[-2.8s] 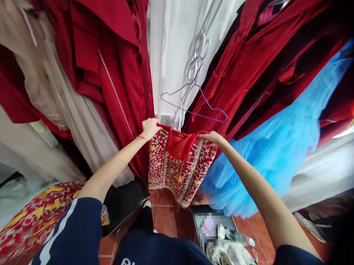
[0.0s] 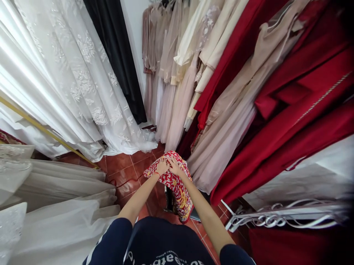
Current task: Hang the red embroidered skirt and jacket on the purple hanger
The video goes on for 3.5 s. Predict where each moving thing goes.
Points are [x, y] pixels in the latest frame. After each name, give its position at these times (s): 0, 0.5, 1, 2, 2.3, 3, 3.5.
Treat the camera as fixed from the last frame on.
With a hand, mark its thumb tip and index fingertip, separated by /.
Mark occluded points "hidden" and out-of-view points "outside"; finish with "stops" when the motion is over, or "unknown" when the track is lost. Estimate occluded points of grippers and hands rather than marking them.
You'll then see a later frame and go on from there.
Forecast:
red embroidered skirt: [174, 180] [184, 184] [206, 178] [206, 178] [206, 178] [188, 181] [178, 168]
left hand: [167, 162]/[166, 159] [201, 185]/[201, 179] [324, 229]/[320, 232] [280, 189]/[275, 193] [241, 184]/[239, 187] [158, 170]/[160, 175] [159, 164]/[157, 166]
right hand: [168, 165]/[167, 157] [210, 191]/[207, 179] outside unknown

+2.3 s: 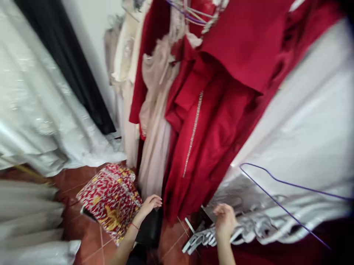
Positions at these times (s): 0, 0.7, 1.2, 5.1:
red embroidered skirt: [111, 199] [105, 196] [84, 182] outside
left hand: [159, 196]/[160, 199] [82, 185]/[84, 190] [76, 177]/[74, 179] [281, 246]/[278, 236]
right hand: [226, 209]/[221, 205] [107, 174]/[109, 168] [96, 173]/[103, 165] outside

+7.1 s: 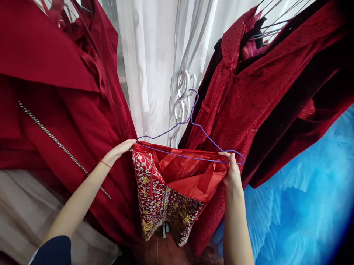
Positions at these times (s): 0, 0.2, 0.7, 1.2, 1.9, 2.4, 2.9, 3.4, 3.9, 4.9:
red embroidered skirt: [173, 190] [173, 193] [177, 195] [179, 198] [172, 194] [170, 190] [175, 196] [182, 196] [187, 193] [180, 194]
purple wire hanger: [191, 140] [191, 141] [188, 143] [189, 145] [190, 144] [190, 144] [189, 144] [189, 142] [188, 139] [185, 145]
left hand: [139, 143]/[140, 146] [142, 154]/[144, 151] [138, 159]/[138, 155] [140, 164]/[145, 165] [137, 151]/[139, 146] [142, 142]/[149, 136] [157, 148]/[153, 149] [152, 147]/[150, 148] [151, 145]/[148, 146] [152, 150]/[143, 153]
right hand: [233, 153]/[220, 154] [231, 153]/[220, 150] [225, 153]/[213, 152] [224, 154]/[212, 154] [225, 155]/[214, 155] [231, 154]/[219, 154] [232, 151]/[220, 153] [238, 149]/[233, 147] unknown

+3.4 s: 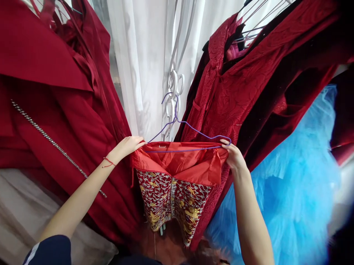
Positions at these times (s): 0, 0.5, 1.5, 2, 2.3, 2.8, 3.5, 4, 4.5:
red embroidered skirt: [174, 188] [178, 185] [172, 185] [170, 180] [169, 186] [165, 183] [167, 181] [166, 178] [165, 182]
purple wire hanger: [178, 135] [177, 134] [175, 139] [165, 136] [174, 139] stops
left hand: [146, 143]/[143, 145] [144, 141]/[142, 143] [145, 146]/[136, 149] [139, 141]/[129, 146] [142, 143]/[134, 144] [142, 143]/[133, 145] [142, 143]/[137, 145] [145, 127]/[139, 125] [167, 136]/[160, 138]

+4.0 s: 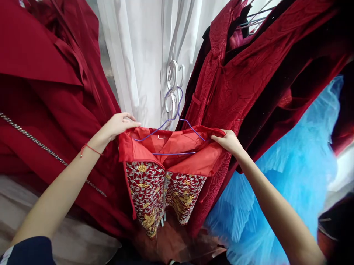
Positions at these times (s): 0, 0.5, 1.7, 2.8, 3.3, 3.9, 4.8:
red embroidered skirt: [168, 177] [167, 181] [194, 181] [187, 181] [180, 180] [171, 180] [164, 181]
purple wire hanger: [177, 135] [175, 136] [191, 134] [179, 133] [175, 134] [173, 134] [171, 133]
left hand: [143, 124]/[136, 123] [168, 134]/[159, 136] [164, 134]/[159, 135] [235, 134]/[227, 131] [211, 138]/[209, 139] [190, 150]/[197, 142] [129, 137]/[126, 141]
right hand: [210, 136]/[209, 135] [216, 137]/[213, 135] [240, 118]/[237, 129] [230, 121]/[242, 129] [223, 130]/[232, 135] [201, 135]/[203, 134] [188, 140]/[185, 138]

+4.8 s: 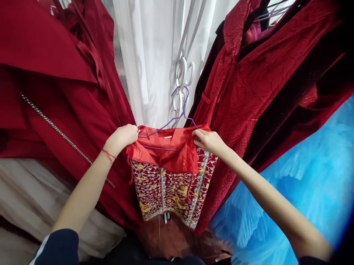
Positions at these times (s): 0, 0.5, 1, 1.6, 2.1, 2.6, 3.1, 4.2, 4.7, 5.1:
red embroidered skirt: [169, 177] [170, 171] [176, 173] [178, 175] [170, 173] [174, 174] [173, 174] [171, 176] [171, 176] [173, 171]
purple wire hanger: [178, 131] [180, 122] [182, 117] [181, 124] [179, 121] stops
right hand: [195, 139]/[192, 136] [199, 119]/[199, 128] [187, 121]/[191, 122] [181, 135]/[176, 129] [172, 128]/[174, 128] [167, 135]/[173, 133] [166, 132]/[174, 132] [175, 121]/[178, 125] [153, 130]/[150, 133] [159, 177]/[160, 177]

